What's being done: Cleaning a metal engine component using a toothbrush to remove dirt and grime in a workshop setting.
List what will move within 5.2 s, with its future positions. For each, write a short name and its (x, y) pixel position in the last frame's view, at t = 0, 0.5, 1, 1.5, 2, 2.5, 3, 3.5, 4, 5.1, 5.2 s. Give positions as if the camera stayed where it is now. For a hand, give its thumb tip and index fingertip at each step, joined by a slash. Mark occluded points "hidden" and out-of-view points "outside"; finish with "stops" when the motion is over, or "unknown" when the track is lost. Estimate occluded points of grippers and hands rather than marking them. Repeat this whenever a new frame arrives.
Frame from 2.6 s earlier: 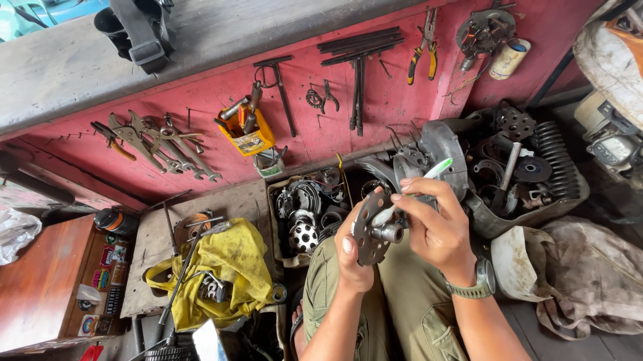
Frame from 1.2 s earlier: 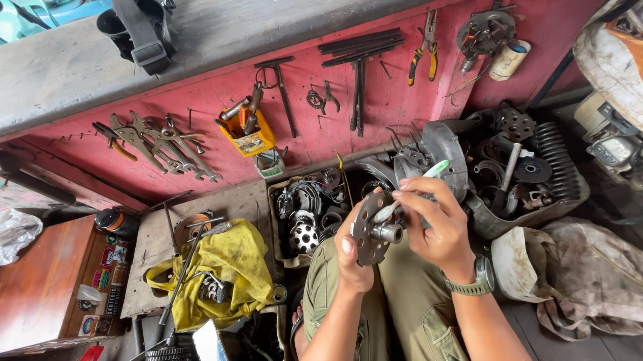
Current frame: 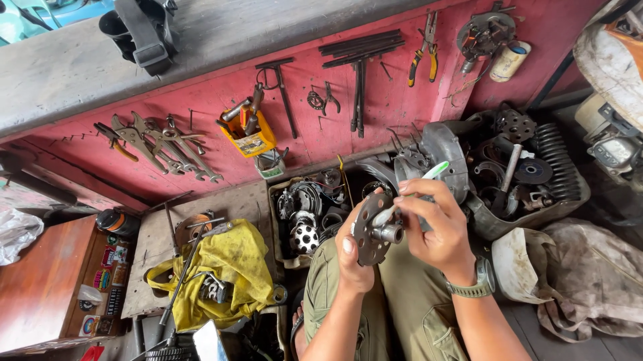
perforated metal disc with hub: (375, 230) (375, 230) (373, 229) (377, 231) (350, 225) (323, 187) (317, 193) (317, 213) (331, 204) stops
green and white toothbrush: (410, 194) (410, 195) (414, 191) (407, 199) (380, 190) (357, 131) (350, 168) (350, 173) (366, 150) (369, 152) (372, 146)
left hand: (346, 239)/(382, 200) (347, 237)/(381, 197) (346, 239)/(379, 199) (352, 240)/(381, 196) (333, 243)/(346, 158) (301, 183)/(320, 131) (296, 187)/(319, 134) (294, 218)/(323, 157) (312, 210)/(340, 152) (313, 210)/(338, 142) (317, 216)/(340, 142)
right hand: (402, 200)/(393, 199) (403, 201)/(393, 201) (410, 195)/(399, 195) (405, 205)/(393, 205) (383, 187)/(368, 188) (348, 142)/(335, 149) (351, 160)/(341, 164) (348, 173)/(338, 181) (362, 161)/(350, 168) (365, 160)/(354, 168) (369, 154)/(357, 161)

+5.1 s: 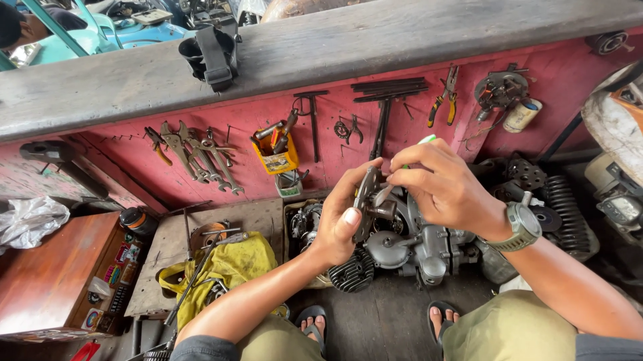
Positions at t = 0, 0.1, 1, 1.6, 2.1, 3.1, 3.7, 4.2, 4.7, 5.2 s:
green and white toothbrush: (404, 168) (407, 164) (404, 167) (404, 173) (402, 185) (416, 168) (414, 164) (421, 150) (408, 167) (421, 153)
left hand: (354, 210)/(377, 158) (358, 214)/(380, 158) (357, 217)/(374, 159) (353, 216)/(378, 159) (348, 212)/(380, 162) (337, 195)/(372, 157) (341, 197)/(375, 156) (348, 200)/(374, 157) (361, 205)/(373, 153) (357, 202)/(375, 151)
right hand: (399, 175)/(389, 181) (403, 171)/(392, 175) (397, 174)/(389, 178) (403, 169)/(393, 181) (407, 174)/(393, 185) (408, 170)/(393, 179) (412, 173)/(389, 173) (415, 161)/(399, 159) (397, 183)/(385, 186) (410, 170)/(392, 171)

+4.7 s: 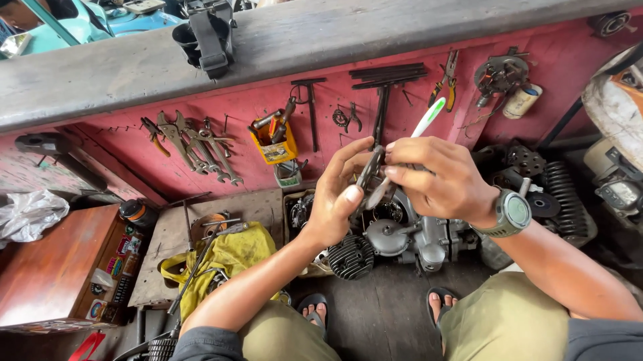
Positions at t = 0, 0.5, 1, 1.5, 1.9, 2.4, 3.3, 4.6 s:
perforated metal disc with hub: (370, 178) (364, 186) (364, 185) (363, 187) (365, 181) (365, 192) (366, 190) (372, 187)
green and white toothbrush: (406, 151) (419, 136) (413, 139) (411, 145) (409, 146) (414, 139) (411, 141) (411, 147)
right hand: (395, 168)/(382, 171) (408, 154)/(390, 155) (403, 156)/(385, 159) (397, 162)/(385, 165) (395, 163)/(383, 167) (405, 151)/(390, 154) (404, 151)/(392, 151) (403, 156)/(391, 153)

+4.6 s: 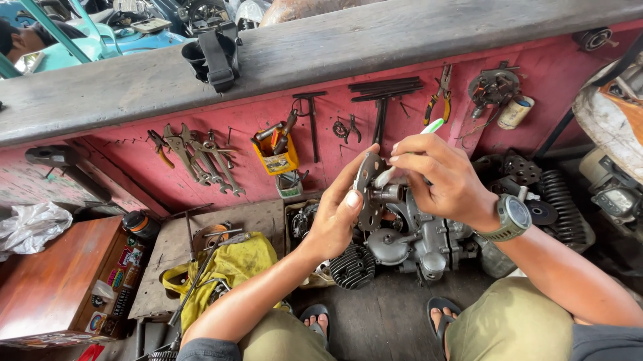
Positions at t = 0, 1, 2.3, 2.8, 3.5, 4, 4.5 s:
left hand: (352, 189)/(369, 148) (362, 207)/(369, 143) (358, 199)/(374, 155) (391, 228)/(369, 141) (392, 247)/(369, 143) stops

